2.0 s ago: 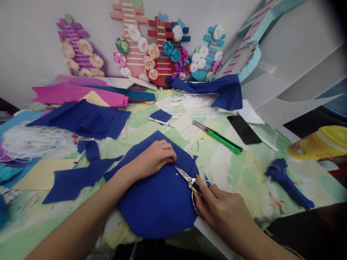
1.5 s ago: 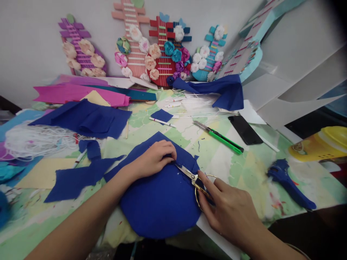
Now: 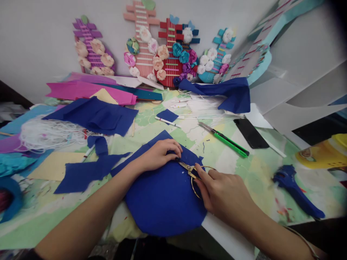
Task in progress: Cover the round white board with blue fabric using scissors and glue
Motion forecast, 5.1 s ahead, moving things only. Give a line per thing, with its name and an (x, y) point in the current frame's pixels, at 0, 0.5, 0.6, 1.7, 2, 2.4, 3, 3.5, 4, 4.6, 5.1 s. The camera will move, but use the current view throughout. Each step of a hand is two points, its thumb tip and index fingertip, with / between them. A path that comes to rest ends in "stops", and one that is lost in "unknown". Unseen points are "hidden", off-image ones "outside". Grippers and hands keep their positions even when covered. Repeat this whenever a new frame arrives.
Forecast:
gold-handled scissors: (191, 170) (188, 166) (188, 166) (186, 164) (184, 163) (185, 164) (185, 163) (191, 162) (236, 157) (240, 187) (233, 184)
round white board covered with blue fabric: (165, 191) (165, 190) (165, 190) (166, 191) (165, 190) (166, 192) (166, 194) (166, 194) (167, 190) (170, 191) (172, 194)
narrow blue fabric strip: hidden hidden hidden hidden hidden hidden hidden (158, 135) (148, 125) stops
left hand: (179, 155)/(181, 160) (178, 152)/(180, 155) (178, 152)/(180, 155) (170, 149)/(171, 152) (170, 148)/(172, 151) (170, 147)/(172, 149) (171, 147)/(174, 148) (158, 134)/(162, 134) (170, 144)/(174, 144) (205, 178)/(200, 177) (204, 184)/(204, 189)
right hand: (199, 179)/(195, 165) (194, 176)/(195, 165) (193, 175)/(194, 165) (191, 172)/(193, 165) (189, 171)/(192, 168) (190, 171)/(192, 167) (189, 172)/(192, 167) (196, 169)/(196, 162) (232, 167)/(235, 161) (240, 197)/(240, 188) (239, 195)/(231, 181)

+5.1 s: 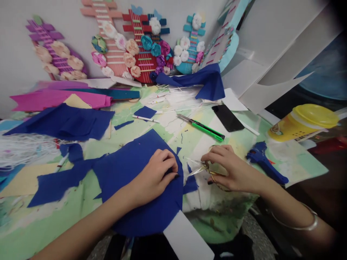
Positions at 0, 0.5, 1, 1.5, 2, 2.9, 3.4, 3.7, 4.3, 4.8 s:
gold-handled scissors: (205, 167) (191, 169) (190, 167) (190, 167) (187, 170) (191, 169) (189, 172) (187, 172) (195, 172) (197, 209)
left hand: (175, 172)/(175, 176) (173, 175)/(176, 180) (174, 175)/(175, 179) (170, 176)/(173, 179) (170, 173)/(171, 177) (171, 183)/(167, 178) (167, 179)/(168, 184) (166, 179)/(168, 184) (167, 179)/(167, 185) (169, 177)/(174, 176)
right hand: (210, 176)/(202, 165) (199, 168)/(186, 166) (198, 169)/(185, 164) (198, 169)/(185, 164) (196, 171)/(184, 168) (199, 173)/(187, 163) (196, 175)/(184, 168) (194, 174)/(187, 168) (203, 174)/(196, 169) (207, 224)/(202, 206)

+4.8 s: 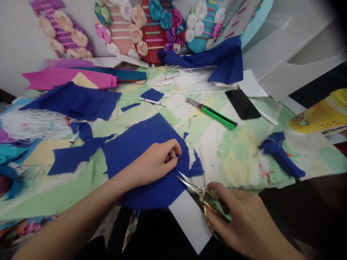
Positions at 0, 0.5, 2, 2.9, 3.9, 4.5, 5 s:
gold-handled scissors: (202, 192) (198, 200) (195, 198) (186, 186) (199, 176) (191, 168) (195, 164)
round white board covered with blue fabric: (150, 162) (149, 164) (149, 167) (149, 168) (150, 171) stops
left hand: (176, 160)/(180, 159) (179, 159)/(184, 158) (181, 156)/(184, 157) (182, 155)/(185, 155) (176, 159)/(174, 159) (175, 156)/(174, 157) (169, 147)/(172, 151)
right hand: (211, 206)/(207, 190) (202, 216)/(205, 202) (197, 215)/(206, 204) (188, 196)/(192, 194) (206, 189)/(210, 178) (198, 179)/(200, 170) (204, 177)/(206, 165)

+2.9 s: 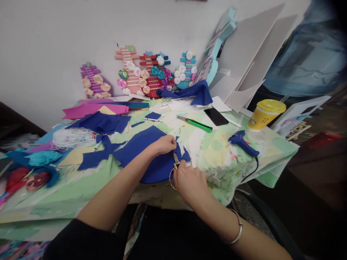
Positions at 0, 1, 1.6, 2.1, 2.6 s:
gold-handled scissors: (177, 164) (186, 158) (180, 154) (183, 151) (178, 150)
left hand: (174, 147)/(176, 147) (169, 148)/(169, 151) (169, 146)/(169, 149) (165, 141)/(167, 143) (165, 141)/(167, 143)
right hand: (179, 169)/(182, 171) (190, 164)/(193, 159) (185, 159)/(187, 156) (189, 158)/(190, 151) (182, 154)/(185, 153)

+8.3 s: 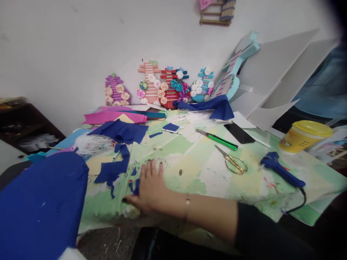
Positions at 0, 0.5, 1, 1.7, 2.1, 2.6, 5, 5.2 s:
round white board covered with blue fabric: hidden hidden (174, 171) (182, 162) (186, 162) (185, 162) (196, 160) (197, 161)
right hand: (123, 199)/(143, 165) (181, 167)/(174, 152) (232, 163)/(223, 153) (205, 165)/(210, 171) (216, 164)/(220, 172) (210, 172)/(208, 170) (220, 190)/(212, 187) (218, 193)/(211, 189)

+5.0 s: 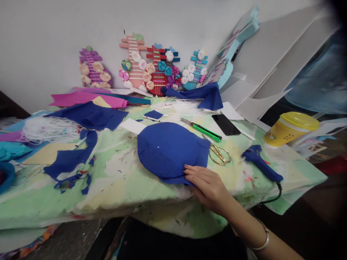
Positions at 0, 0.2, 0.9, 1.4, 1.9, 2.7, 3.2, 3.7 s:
round white board covered with blue fabric: (170, 150) (170, 151) (172, 155) (180, 153) (182, 153) (169, 137) (165, 134) (165, 135)
blue hot glue gun: (260, 162) (260, 162) (260, 162) (258, 158) (232, 116) (190, 117) (193, 116) (190, 115)
right hand: (192, 184)/(184, 180) (189, 187)/(182, 182) (211, 178)/(208, 172) (256, 162)/(260, 165) (211, 126)/(212, 130) (184, 125)/(187, 126) (187, 126)/(189, 125) (183, 124)/(185, 126)

